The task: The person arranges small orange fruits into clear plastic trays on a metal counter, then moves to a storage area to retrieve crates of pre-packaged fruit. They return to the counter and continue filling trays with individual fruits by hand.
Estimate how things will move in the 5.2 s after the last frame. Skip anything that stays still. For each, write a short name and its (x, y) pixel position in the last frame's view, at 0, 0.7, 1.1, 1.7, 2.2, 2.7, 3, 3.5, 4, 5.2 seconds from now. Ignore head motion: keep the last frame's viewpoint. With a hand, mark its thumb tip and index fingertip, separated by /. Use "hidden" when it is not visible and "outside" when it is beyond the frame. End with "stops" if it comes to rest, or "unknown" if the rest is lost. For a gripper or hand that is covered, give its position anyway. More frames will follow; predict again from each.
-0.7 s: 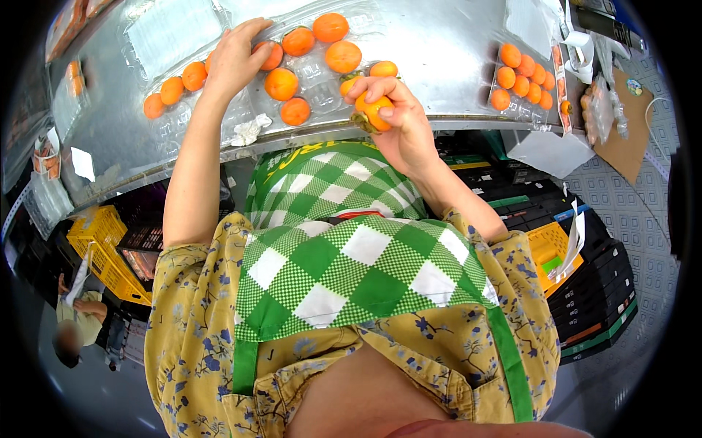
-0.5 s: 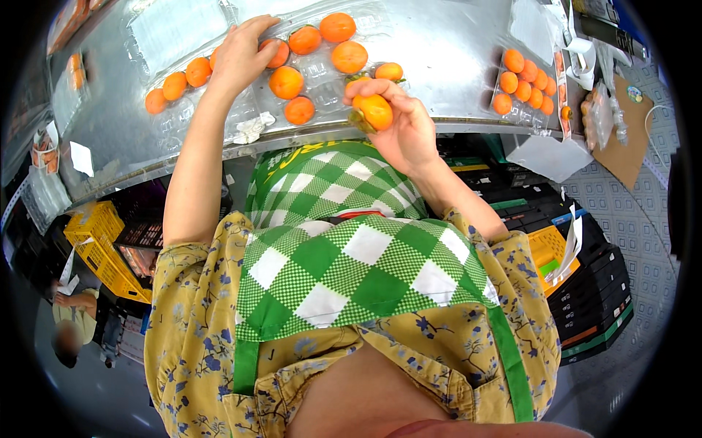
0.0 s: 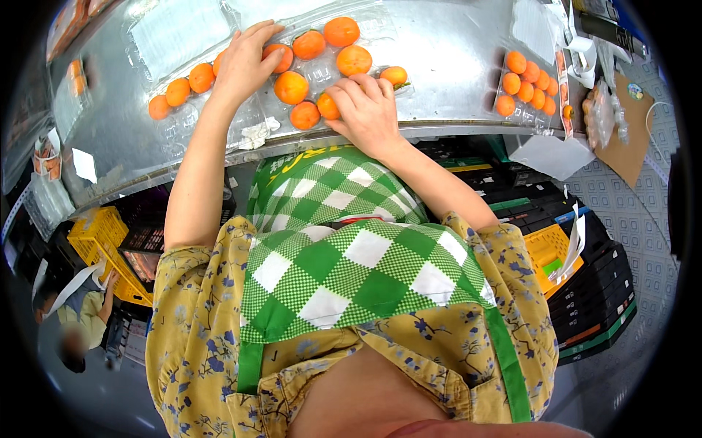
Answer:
small orange mandarin: (394, 77) (393, 80) (394, 83) (387, 82) (382, 82) (371, 78) (371, 78) (371, 78) hidden hidden
left hand: (278, 48)/(279, 27) (275, 47)/(277, 26) (272, 59)/(275, 34) (298, 56)/(285, 38) (291, 60)/(288, 41) (283, 55)/(284, 39) (281, 53)/(287, 37) (277, 47)/(281, 30) (261, 42)/(263, 23) (252, 26)/(251, 8)
right hand: (334, 120)/(331, 91) (387, 90)/(398, 71) (396, 95)/(401, 72) (392, 98)/(395, 72) (393, 99)/(386, 74) (378, 64)/(377, 40) (379, 56)/(378, 34) (348, 83)/(348, 51) (338, 82)/(345, 49) (307, 67)/(295, 34)

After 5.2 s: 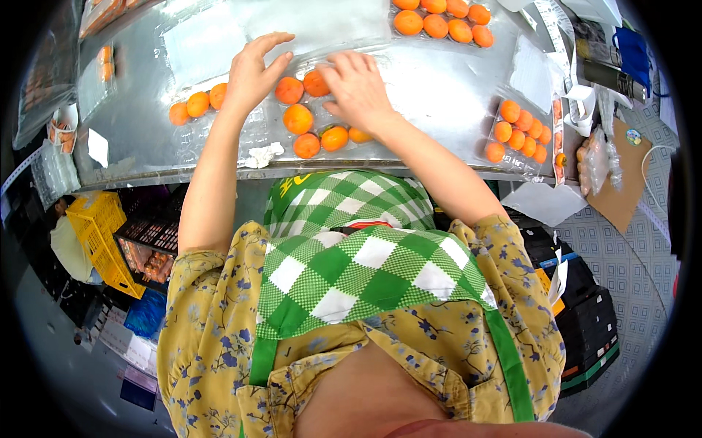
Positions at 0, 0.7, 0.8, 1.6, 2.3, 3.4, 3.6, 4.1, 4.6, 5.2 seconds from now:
small orange mandarin: hidden hidden hidden (388, 124) (472, 34) stops
partly filled clear plastic clamshell tray: (333, 107) (333, 107) (333, 107) (333, 107) (311, 107) (334, 103) stops
clear plastic clamshell tray full of mandarins: (443, 16) (443, 16) (443, 16) (443, 16) (443, 16) (408, 11) (409, 14) (416, 12) (409, 21) (410, 17)
left hand: (288, 53)/(289, 36) (287, 57)/(289, 39) (287, 57)/(289, 39) (290, 70)/(292, 52) (282, 148)/(279, 138) outside outside (345, 25)/(345, 29) (353, 37)/(351, 43) (348, 36)/(337, 31)
right hand: (329, 99)/(324, 68) (324, 95)/(315, 70) (324, 95)/(316, 68) (392, 138)/(388, 110) (457, 50)/(471, 30) outside outside (479, 34)/(468, 20) (458, 42)/(462, 48) (442, 60)/(436, 63)

